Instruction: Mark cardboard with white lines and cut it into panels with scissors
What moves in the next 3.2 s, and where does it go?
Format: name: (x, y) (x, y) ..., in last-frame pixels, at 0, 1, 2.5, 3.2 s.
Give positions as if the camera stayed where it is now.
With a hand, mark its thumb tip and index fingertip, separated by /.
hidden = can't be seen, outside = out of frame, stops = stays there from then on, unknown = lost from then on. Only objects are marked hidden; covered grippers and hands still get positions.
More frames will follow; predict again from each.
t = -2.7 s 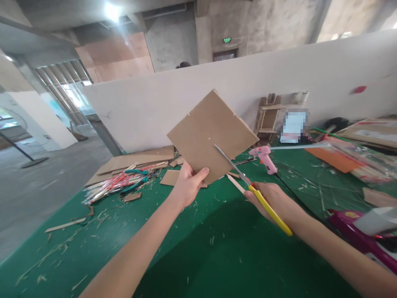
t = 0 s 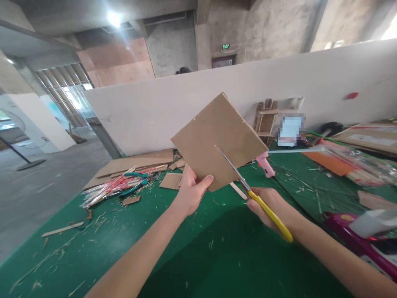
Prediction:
scissors with yellow and red handles: (250, 192) (245, 190) (239, 191) (222, 214)
large brown cardboard piece: (219, 142) (215, 138) (202, 122) (147, 117)
left hand: (213, 174)/(205, 155) (208, 169)/(200, 153) (190, 154)/(183, 142) (150, 135)/(141, 134)
right hand: (244, 199)/(256, 210) (238, 198)/(245, 209) (238, 206)/(233, 213) (229, 211)/(230, 206)

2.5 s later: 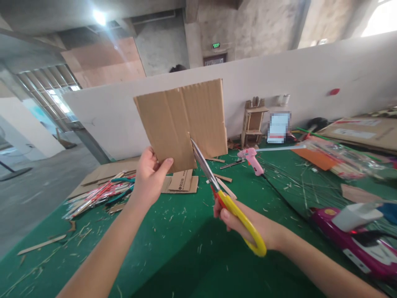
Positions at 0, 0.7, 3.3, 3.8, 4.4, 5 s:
scissors with yellow and red handles: (220, 195) (207, 218) (208, 221) (208, 221) (203, 220) (217, 191)
large brown cardboard piece: (183, 124) (124, 121) (182, 183) (207, 168) (171, 146) (148, 135)
left hand: (172, 158)/(165, 146) (127, 139)/(119, 138) (165, 159)/(164, 157) (189, 180)/(193, 169) (170, 162)/(168, 158) (155, 154)/(149, 151)
right hand: (221, 210)/(219, 216) (215, 214)/(218, 208) (240, 218)/(239, 191) (224, 175)/(226, 169) (222, 232)/(220, 218) (213, 192)/(215, 205)

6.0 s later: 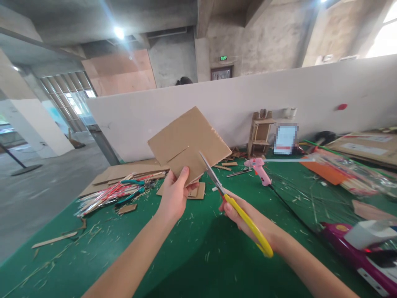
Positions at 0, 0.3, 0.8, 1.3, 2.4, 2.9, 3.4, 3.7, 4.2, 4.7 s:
scissors with yellow and red handles: (226, 197) (227, 197) (229, 199) (232, 200) (235, 204) (232, 204) (232, 205) (234, 207) stops
large brown cardboard piece: (189, 145) (189, 145) (191, 146) (196, 146) (197, 148) (194, 149) (195, 149) (193, 147) (196, 149) (195, 143)
right hand: (223, 204)/(222, 212) (223, 205)/(222, 212) (222, 203)/(233, 218) (226, 204)/(237, 220) (226, 208)/(237, 220) (225, 211)/(236, 222) (228, 215)/(232, 220) (226, 211)/(236, 222) (227, 212)/(239, 227) (228, 212)/(237, 221)

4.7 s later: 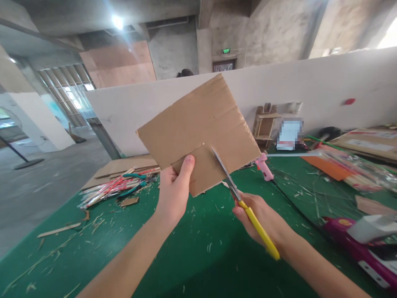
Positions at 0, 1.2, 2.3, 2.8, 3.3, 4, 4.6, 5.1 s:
scissors with yellow and red handles: (241, 202) (238, 204) (234, 206) (229, 205) (262, 176) (263, 182) (261, 183) (265, 184)
large brown cardboard piece: (199, 135) (200, 136) (201, 144) (192, 146) (212, 176) (213, 183) stops
left hand: (193, 157)/(192, 147) (194, 156)/(196, 150) (194, 156)/(194, 151) (183, 152)/(179, 149) (199, 171)/(197, 168) (199, 187)/(203, 174) (196, 185)/(200, 174) (196, 183)/(200, 175)
right hand: (231, 205)/(240, 215) (230, 209)/(235, 214) (224, 208)/(234, 221) (224, 213)/(233, 228) (241, 181)/(231, 183) (233, 186)/(229, 174) stops

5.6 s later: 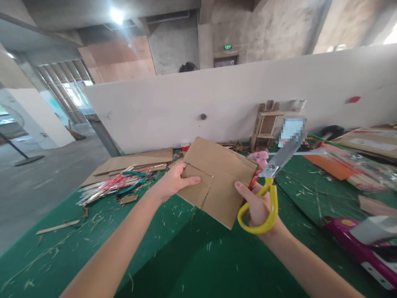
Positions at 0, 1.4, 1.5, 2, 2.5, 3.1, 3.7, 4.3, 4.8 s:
scissors with yellow and red handles: (268, 182) (239, 187) (240, 187) (240, 190) (239, 191) (241, 193) (242, 197) stops
large brown cardboard piece: (215, 180) (175, 132) (174, 129) (192, 135) (191, 139) (193, 136) (195, 130) (204, 134) (209, 137)
left hand: (200, 179)/(200, 167) (170, 148)/(166, 149) (168, 147)/(164, 147) (177, 150)/(176, 149) (187, 158)/(183, 147) (188, 157)/(184, 145) (189, 156)/(184, 142) (197, 161)/(191, 146) (201, 164)/(196, 149)
right hand: (236, 181)/(233, 170) (233, 192)/(231, 203) (234, 194)/(234, 205) (236, 199)/(236, 206) (235, 198)/(236, 209) (232, 197)/(244, 208) stops

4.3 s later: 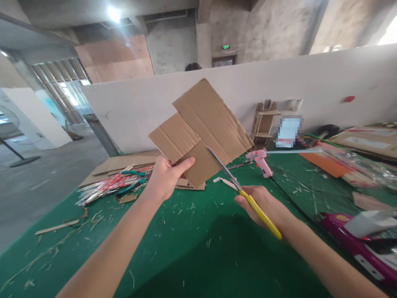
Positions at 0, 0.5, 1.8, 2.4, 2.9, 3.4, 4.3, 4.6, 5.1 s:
scissors with yellow and red handles: (243, 193) (243, 193) (235, 195) (251, 212) (251, 212) (251, 212) (251, 212) (251, 212) (229, 192)
large brown cardboard piece: (203, 132) (208, 136) (181, 133) (224, 195) (233, 189) (229, 201) (223, 153) stops
small square cardboard panel: hidden hidden hidden (206, 170) (203, 165) (184, 152) (200, 168) (194, 188) (214, 211)
small square cardboard panel: hidden hidden hidden (194, 208) (188, 201) (176, 186) (208, 202) (217, 195) (220, 231)
left hand: (196, 159)/(191, 145) (201, 162)/(196, 148) (168, 145)/(166, 144) (208, 180)/(205, 172) (202, 175)/(198, 174) (187, 160)/(183, 165) (203, 174)/(199, 178) (196, 195)/(192, 197) (205, 181)/(200, 180)
right hand: (234, 196)/(247, 206) (234, 195)/(245, 207) (226, 202)/(236, 209) (243, 175)/(237, 168) (239, 174)/(237, 168) (241, 174)/(236, 170) (213, 198)/(210, 184) (222, 190)/(220, 176) (228, 197)/(226, 187)

